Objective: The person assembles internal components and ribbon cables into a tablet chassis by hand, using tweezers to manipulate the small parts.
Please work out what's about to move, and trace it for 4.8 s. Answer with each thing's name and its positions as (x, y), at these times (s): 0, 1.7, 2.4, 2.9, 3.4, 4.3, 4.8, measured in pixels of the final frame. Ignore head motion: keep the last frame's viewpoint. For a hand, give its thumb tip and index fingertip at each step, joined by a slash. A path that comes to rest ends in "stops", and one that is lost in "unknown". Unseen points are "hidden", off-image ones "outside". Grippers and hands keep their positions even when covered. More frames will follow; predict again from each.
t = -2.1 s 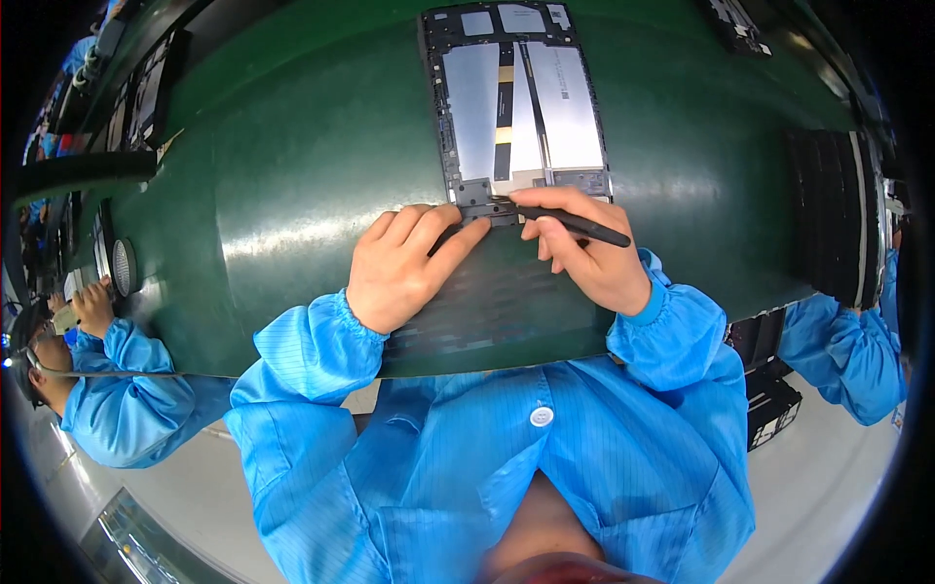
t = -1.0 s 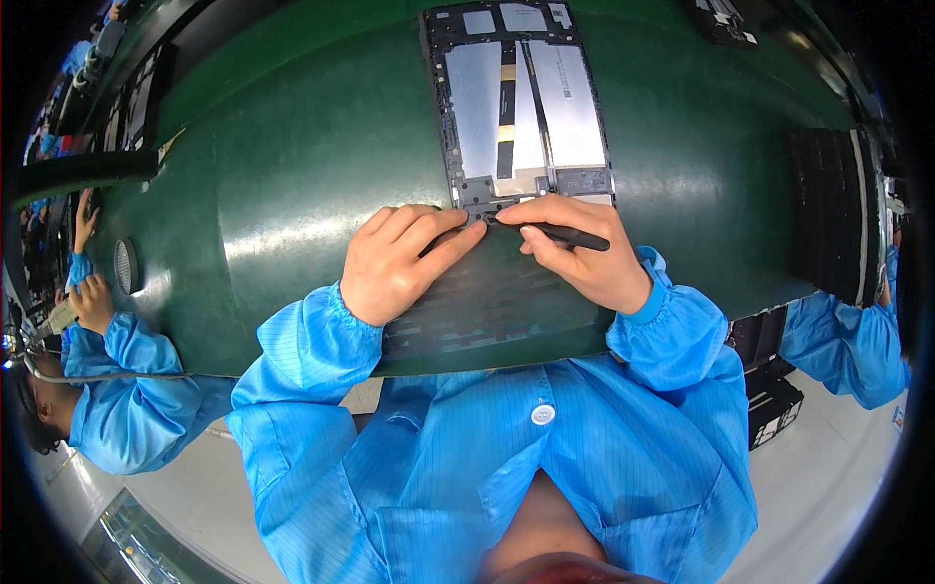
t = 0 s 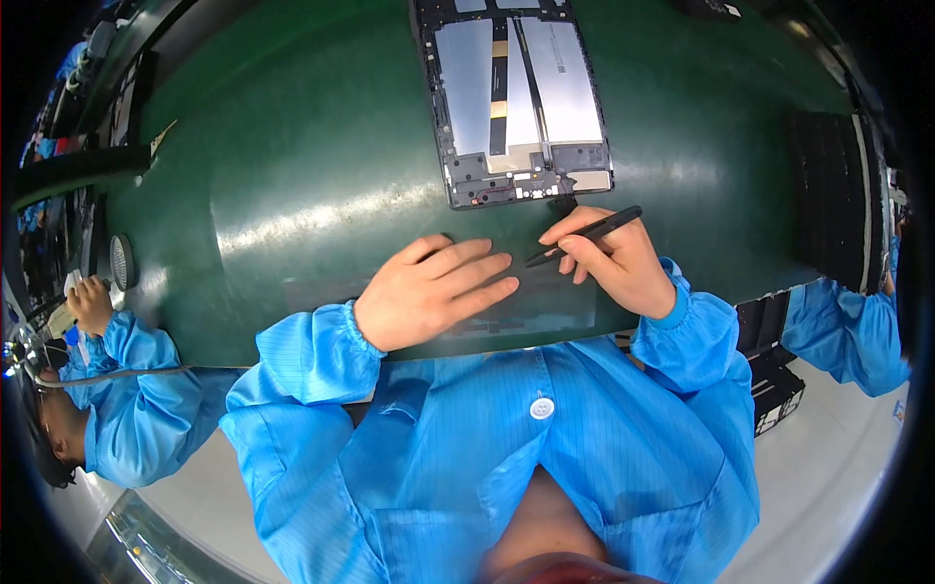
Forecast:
black tweezers: (586, 235) (517, 157) (524, 169) (528, 175) (592, 187) (592, 186) (602, 181)
right hand: (558, 242)/(547, 239) (483, 167)/(494, 168) (492, 180)/(502, 179) (495, 186)/(506, 182) (561, 193)/(568, 186) (562, 193)/(572, 190) (575, 178)/(583, 182)

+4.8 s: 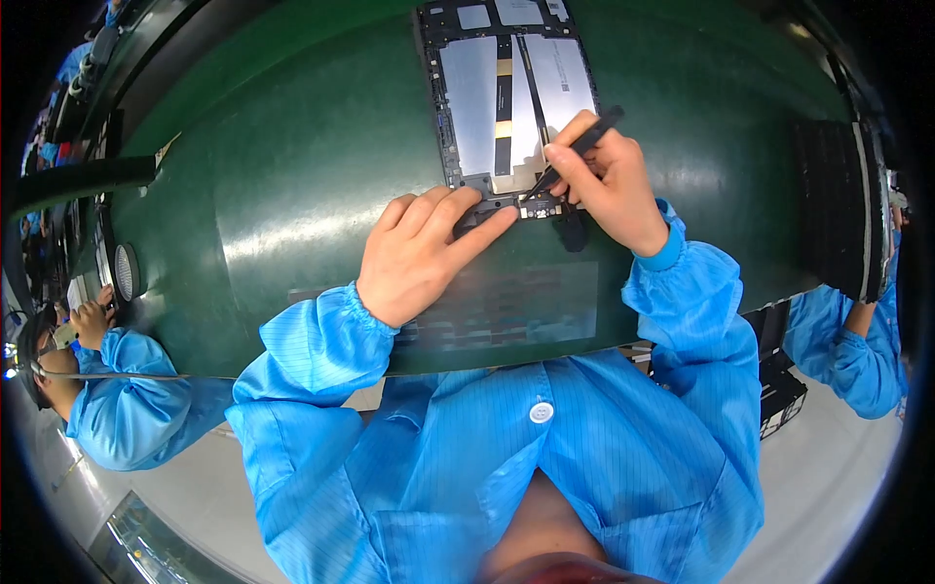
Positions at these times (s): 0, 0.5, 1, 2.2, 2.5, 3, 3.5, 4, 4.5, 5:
black tweezers: (571, 153) (578, 101) (490, 47) (617, 135) (621, 149) (532, 162) (506, 159) (525, 162) (516, 169) (530, 173)
open tablet chassis with ribbon cables: (513, 102) (454, 72) (373, 32) (483, 76) (487, 86) (523, 74) stops
second open tablet chassis with ribbon cables: outside outside outside (481, 69) (486, 84) (523, 74) stops
left hand: (443, 242)/(502, 210) (440, 199)/(459, 159) (389, 147)/(388, 111) (438, 223)/(414, 123) (428, 217)/(415, 139) (440, 206)/(441, 182) (455, 189)/(455, 175) (462, 196)/(464, 173) (458, 211)/(458, 197) (442, 237)/(481, 200)
right hand: (548, 151)/(555, 156) (567, 88)/(532, 85) (470, 43)/(447, 36) (569, 190)/(588, 99) (572, 193)/(593, 120) (509, 171)/(494, 143) (480, 185)/(467, 147) (498, 187)/(483, 147) (493, 196)/(473, 156) (510, 197)/(489, 157)

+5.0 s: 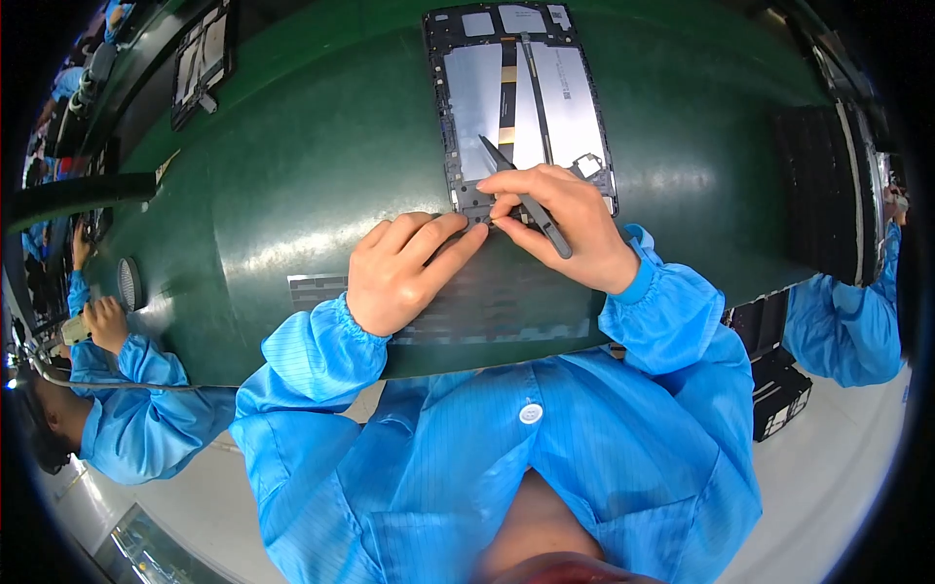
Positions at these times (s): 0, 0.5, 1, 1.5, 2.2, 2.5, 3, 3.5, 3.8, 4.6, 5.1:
black tweezers: (527, 199) (523, 196) (526, 200) (568, 219) (604, 203) (584, 223) (587, 219) (640, 253) (641, 258) (667, 188) (633, 171)
left hand: (443, 261)/(479, 226) (447, 251)/(482, 217) (458, 244)/(487, 212) (466, 234)/(491, 206) (479, 237)/(507, 209) (477, 242)/(503, 217) (485, 241)/(511, 218) (542, 323)/(566, 299) (565, 329)/(592, 303) (579, 290)/(601, 275) (565, 250)/(581, 236)
right hand: (507, 221)/(486, 185) (503, 218)/(483, 180) (509, 214)/(490, 177) (545, 224)/(526, 197) (581, 199)/(562, 189) (554, 224)/(537, 205) (561, 228)/(546, 211) (622, 258)/(615, 251) (621, 271)/(627, 265) (652, 187)/(650, 188) (616, 171)/(615, 178)

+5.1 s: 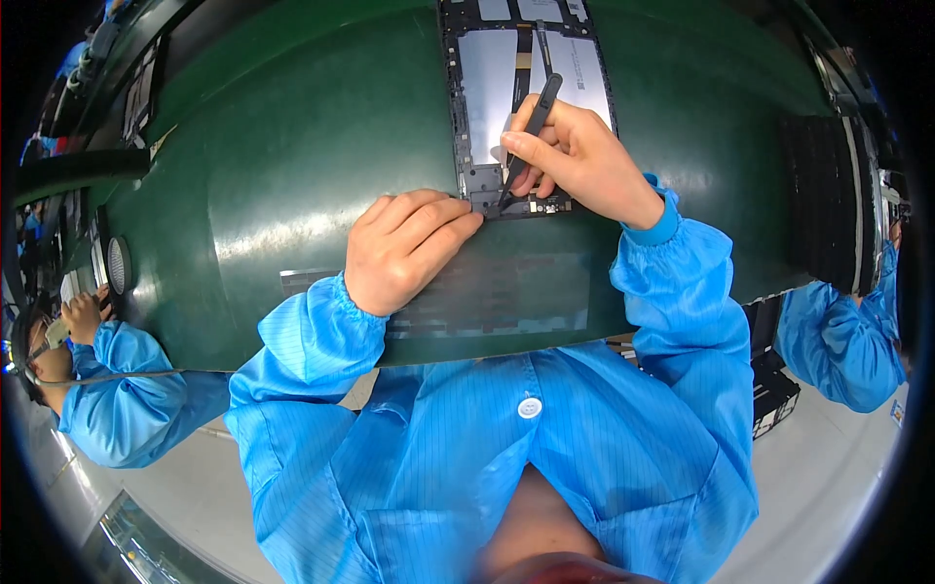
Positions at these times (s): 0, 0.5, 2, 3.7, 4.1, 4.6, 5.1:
black tweezers: (530, 139) (531, 133) (596, 152) hidden hidden hidden (562, 85)
open tablet chassis with ribbon cables: (529, 96) (529, 96) (529, 96) outside outside stops
second open tablet chassis with ribbon cables: (529, 96) (529, 96) (529, 96) outside outside stops
left hand: (455, 233)/(468, 216) (455, 226)/(471, 209) (467, 232)/(514, 212) (517, 70)/(526, 27) (477, 28)/outside (606, 304)/(612, 291) (628, 294)/(624, 298)
right hand: (504, 138)/(512, 148) (506, 134)/(509, 140) (571, 158)/(577, 157) (771, 524)/(775, 552) (829, 471)/(841, 477) (843, 386)/(877, 370) (562, 81)/(560, 103)

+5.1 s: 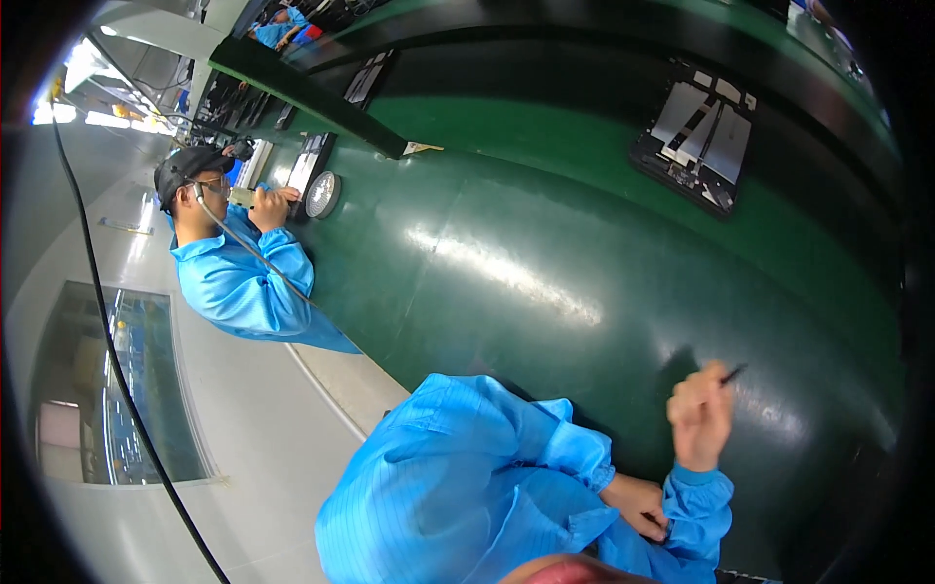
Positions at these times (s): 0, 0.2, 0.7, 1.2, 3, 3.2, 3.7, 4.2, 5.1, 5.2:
black tweezers: (720, 381) (702, 380) (693, 397) (690, 382) (692, 374) (693, 372) (689, 368) (688, 367) outside outside
left hand: (655, 541)/(652, 541) (670, 530)/(664, 539) (680, 528)/(670, 547) (665, 531)/(657, 547) (651, 534)/(642, 510) stops
right hand: (720, 380)/(711, 393) (702, 370)/(688, 400) (713, 372)/(684, 404) (680, 373)/(657, 387) (679, 369)/(668, 369) (683, 368)/(668, 367) (680, 363)/(666, 362) (679, 362)/(665, 360) outside (710, 572)/(707, 574)

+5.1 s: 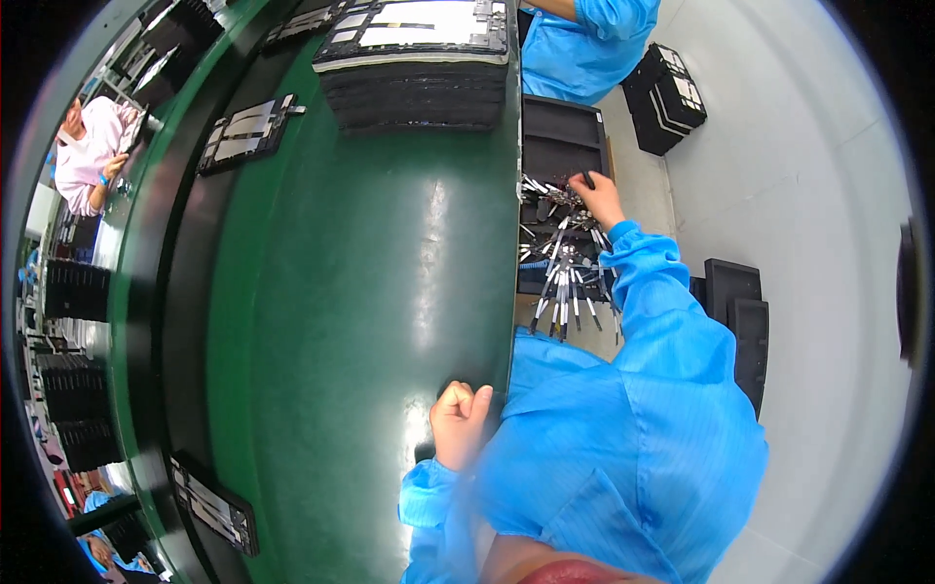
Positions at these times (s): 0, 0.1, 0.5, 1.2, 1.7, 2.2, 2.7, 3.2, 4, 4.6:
black tweezers: (587, 181) (572, 191) (569, 176) (564, 145) (317, 264) (296, 289) (300, 278) (334, 170) (524, 136) (587, 134)
left hand: (490, 388)/(465, 413) (488, 388)/(464, 414) (487, 377)/(462, 403) (492, 361)/(469, 387) (502, 343)/(479, 373) (502, 325)/(477, 357) (503, 310)/(479, 342) (505, 304)/(481, 334) (501, 285)/(476, 311) (506, 268)/(481, 293)
right hand: (572, 177)/(572, 177) (555, 197)/(561, 196) (533, 198)/(556, 199) (549, 132)/(558, 136) (298, 263)/(306, 287) (281, 309)/(290, 313) (284, 296)/(293, 301) (307, 174)/(301, 188) (547, 160)/(565, 155) (571, 143)/(581, 144)

